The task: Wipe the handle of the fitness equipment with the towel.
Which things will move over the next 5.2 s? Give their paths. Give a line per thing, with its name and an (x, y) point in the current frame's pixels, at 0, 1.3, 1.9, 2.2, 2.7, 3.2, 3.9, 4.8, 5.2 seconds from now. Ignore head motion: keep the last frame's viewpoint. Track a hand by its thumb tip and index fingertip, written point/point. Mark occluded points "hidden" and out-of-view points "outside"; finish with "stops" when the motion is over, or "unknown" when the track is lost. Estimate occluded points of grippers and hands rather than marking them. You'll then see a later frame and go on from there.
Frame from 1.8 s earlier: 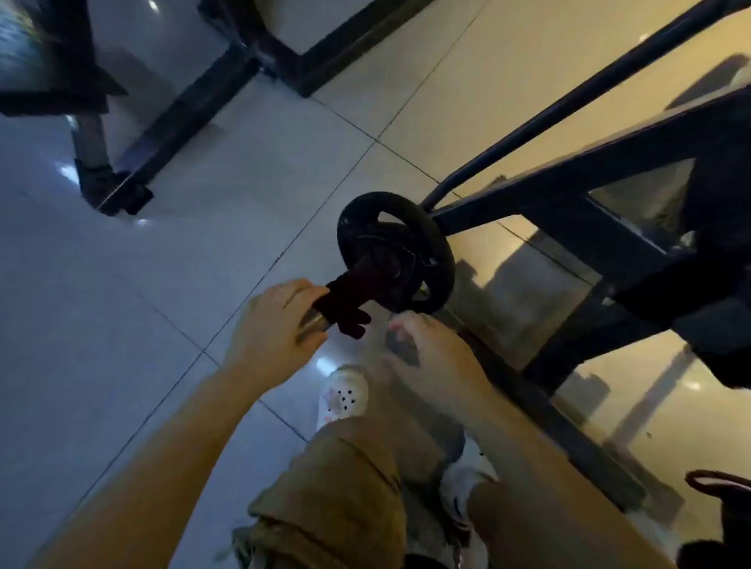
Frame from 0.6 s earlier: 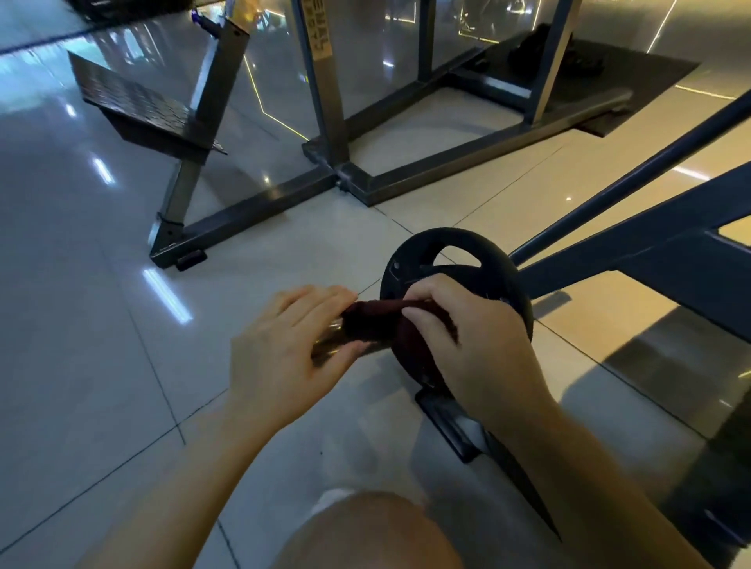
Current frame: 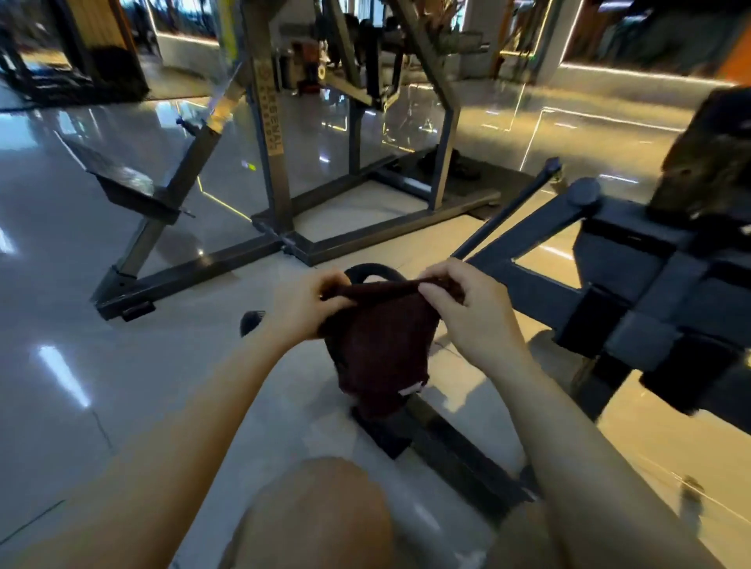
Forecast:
dark maroon towel: (384, 340) (710, 376) outside (747, 287) outside outside outside outside outside
left hand: (353, 302)/(354, 298) (631, 276)/(661, 285) (740, 250)/outside (704, 248)/(719, 242) (665, 180)/(671, 135) (620, 186)/(620, 165) (600, 216)/(599, 175) (608, 217)/(599, 176) (607, 213)/(598, 176)
right hand: (420, 281)/(410, 283) outside outside outside outside outside outside outside outside

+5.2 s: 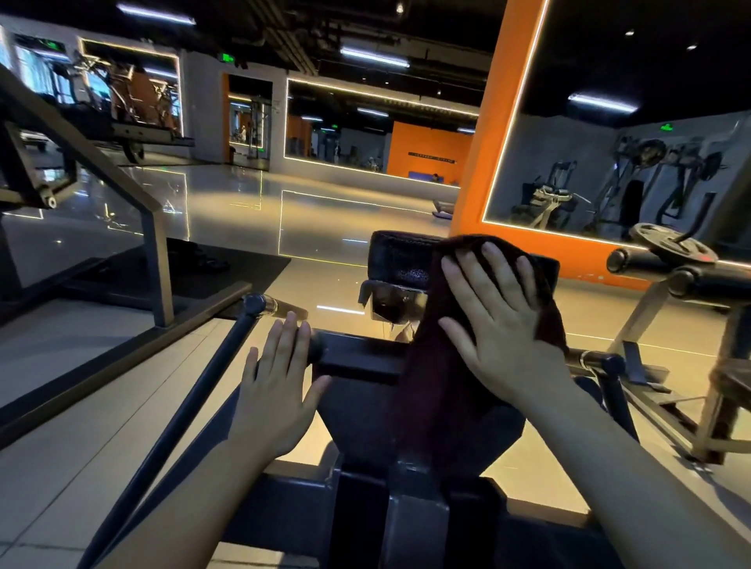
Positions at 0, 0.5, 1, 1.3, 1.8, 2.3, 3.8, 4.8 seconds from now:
dark maroon towel: (464, 352) (443, 308) (485, 341) (476, 318) (467, 308) (456, 302) (483, 321) (435, 287)
right hand: (447, 309)/(452, 253) (404, 256)/(423, 199) (503, 258)/(522, 214) (450, 250)/(487, 214) (447, 239)/(456, 208) (400, 248)/(428, 206) (480, 248)/(499, 226) (362, 238)/(368, 216)

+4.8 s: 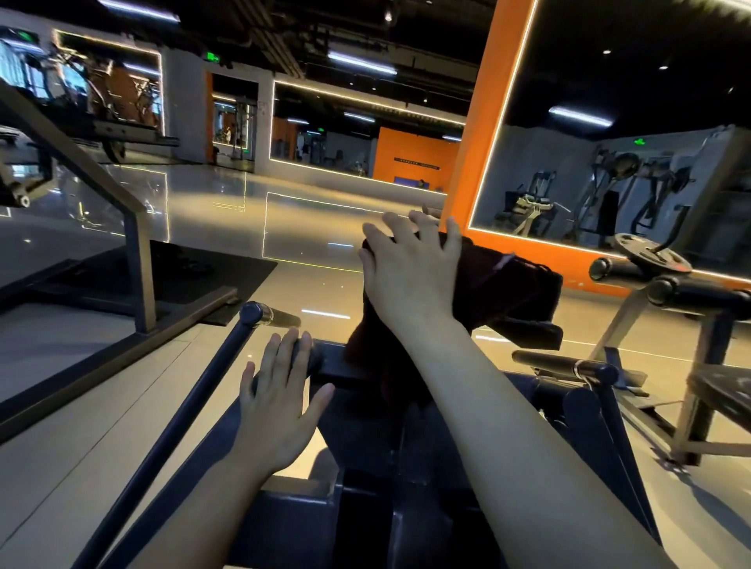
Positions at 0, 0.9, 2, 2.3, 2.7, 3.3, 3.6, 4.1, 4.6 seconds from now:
dark maroon towel: (440, 299) (499, 365) (526, 362) (505, 371) (494, 348) (504, 348) (411, 313) (538, 349) (508, 518)
left hand: (326, 386)/(299, 330) (335, 391)/(303, 332) (333, 392)/(307, 333) (332, 392)/(307, 332) (330, 394)/(302, 335) (333, 390)/(306, 333) (328, 387)/(304, 332) (325, 388)/(304, 333) (376, 491)/(367, 419)
right hand: (367, 249)/(372, 228) (509, 305)/(548, 262) (531, 337)/(549, 286) (518, 330)/(543, 283) (459, 305)/(457, 253) (450, 313)/(453, 256) (384, 300)/(368, 269) (548, 345)/(541, 289) (512, 411)/(497, 346)

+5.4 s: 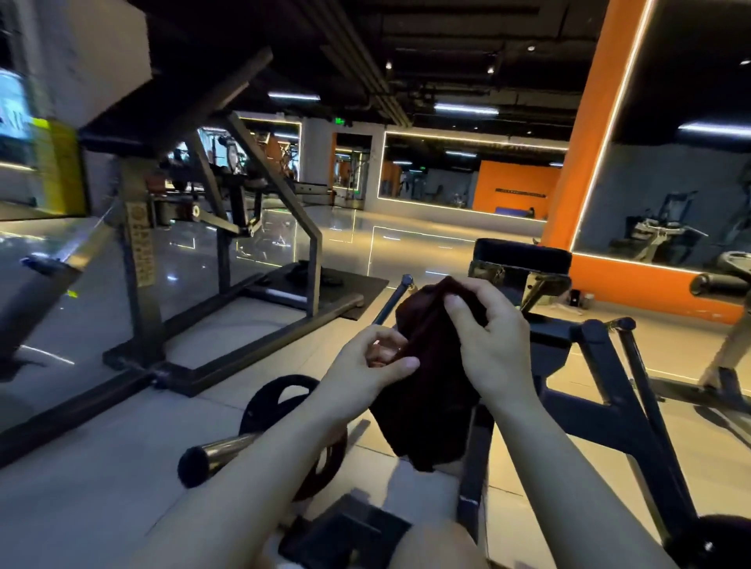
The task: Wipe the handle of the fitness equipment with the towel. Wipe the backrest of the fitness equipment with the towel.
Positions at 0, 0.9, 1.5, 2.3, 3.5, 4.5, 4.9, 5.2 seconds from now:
dark maroon towel: (432, 370) (171, 355) (184, 336) (238, 298) (347, 251) (454, 270) (458, 265) (464, 261)
left hand: (418, 362)/(410, 349) (123, 322)/(119, 317) (140, 285)/(143, 281) (220, 260)/(220, 255) (346, 239)/(340, 234) (445, 243)/(456, 238) (459, 254)/(479, 246) (462, 255)/(481, 249)
right hand: (450, 293)/(443, 276) (198, 302)/(216, 304) (239, 304)/(237, 305) (282, 269)/(283, 270) (369, 233)/(377, 224) (473, 240)/(483, 222) (475, 255)/(484, 233) (477, 255)/(484, 236)

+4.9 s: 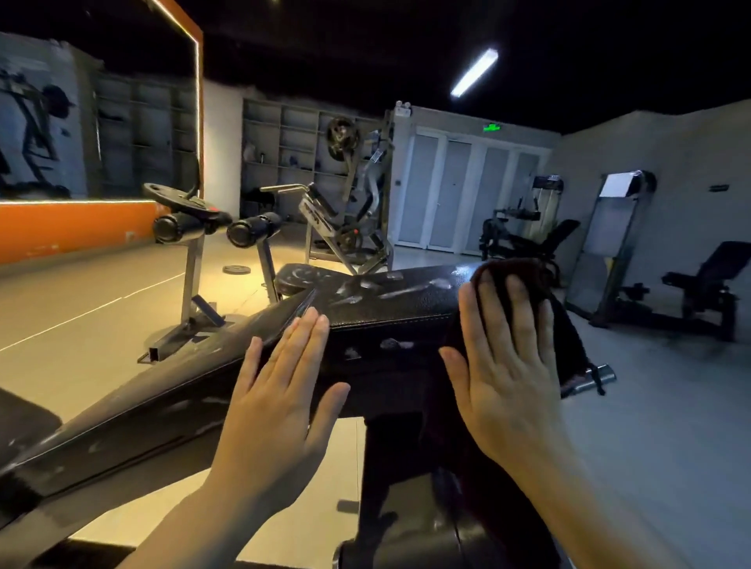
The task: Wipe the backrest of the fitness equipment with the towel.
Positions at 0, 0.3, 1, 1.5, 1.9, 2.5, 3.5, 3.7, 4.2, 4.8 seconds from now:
dark maroon towel: (499, 393) (450, 375) (496, 367) (501, 392) (494, 371) (501, 376) (471, 371) (443, 365) (383, 370) (375, 370)
left hand: (344, 372)/(326, 313) (337, 368)/(327, 318) (340, 367)/(327, 318) (330, 367)/(327, 316) (332, 367)/(323, 318) (332, 367)/(318, 318) (306, 373)/(293, 319) (312, 375)/(296, 317) (301, 379)/(288, 321) (310, 383)/(285, 321)
right hand: (448, 343)/(473, 280) (399, 340)/(398, 284) (402, 338)/(402, 279) (474, 352)/(504, 286) (410, 372)/(414, 301) (489, 322)/(502, 268) (458, 342)/(465, 279) (408, 343)/(419, 280) (349, 336)/(344, 289) (306, 334)/(321, 278)

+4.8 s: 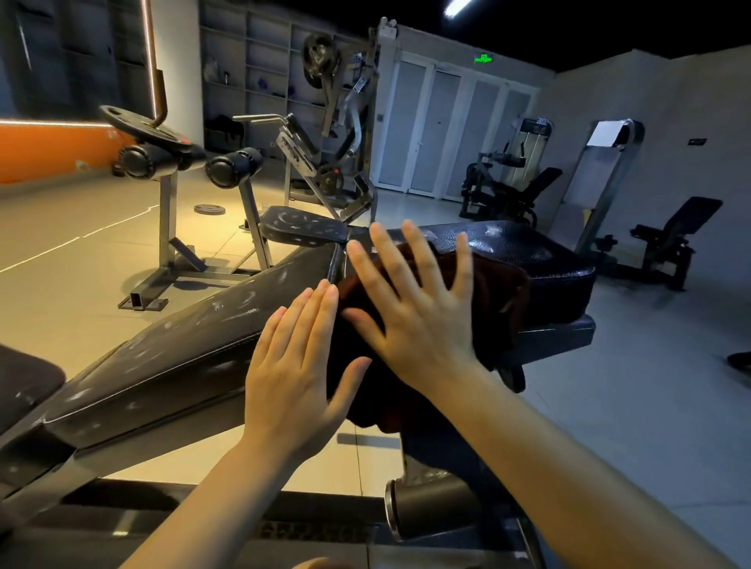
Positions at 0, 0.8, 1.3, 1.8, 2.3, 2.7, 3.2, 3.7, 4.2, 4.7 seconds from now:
dark maroon towel: (422, 334) (463, 335) (507, 329) (450, 329) (554, 333) (508, 323) (458, 327) (512, 327) (507, 338) (507, 352)
right hand: (352, 298)/(365, 239) (377, 309)/(412, 236) (477, 274)/(488, 232) (357, 299)/(380, 239) (527, 275)/(536, 231) (442, 280)/(465, 227) (407, 310)/(427, 243) (484, 294)/(517, 242) (477, 329)/(471, 280) (489, 309)/(516, 252)

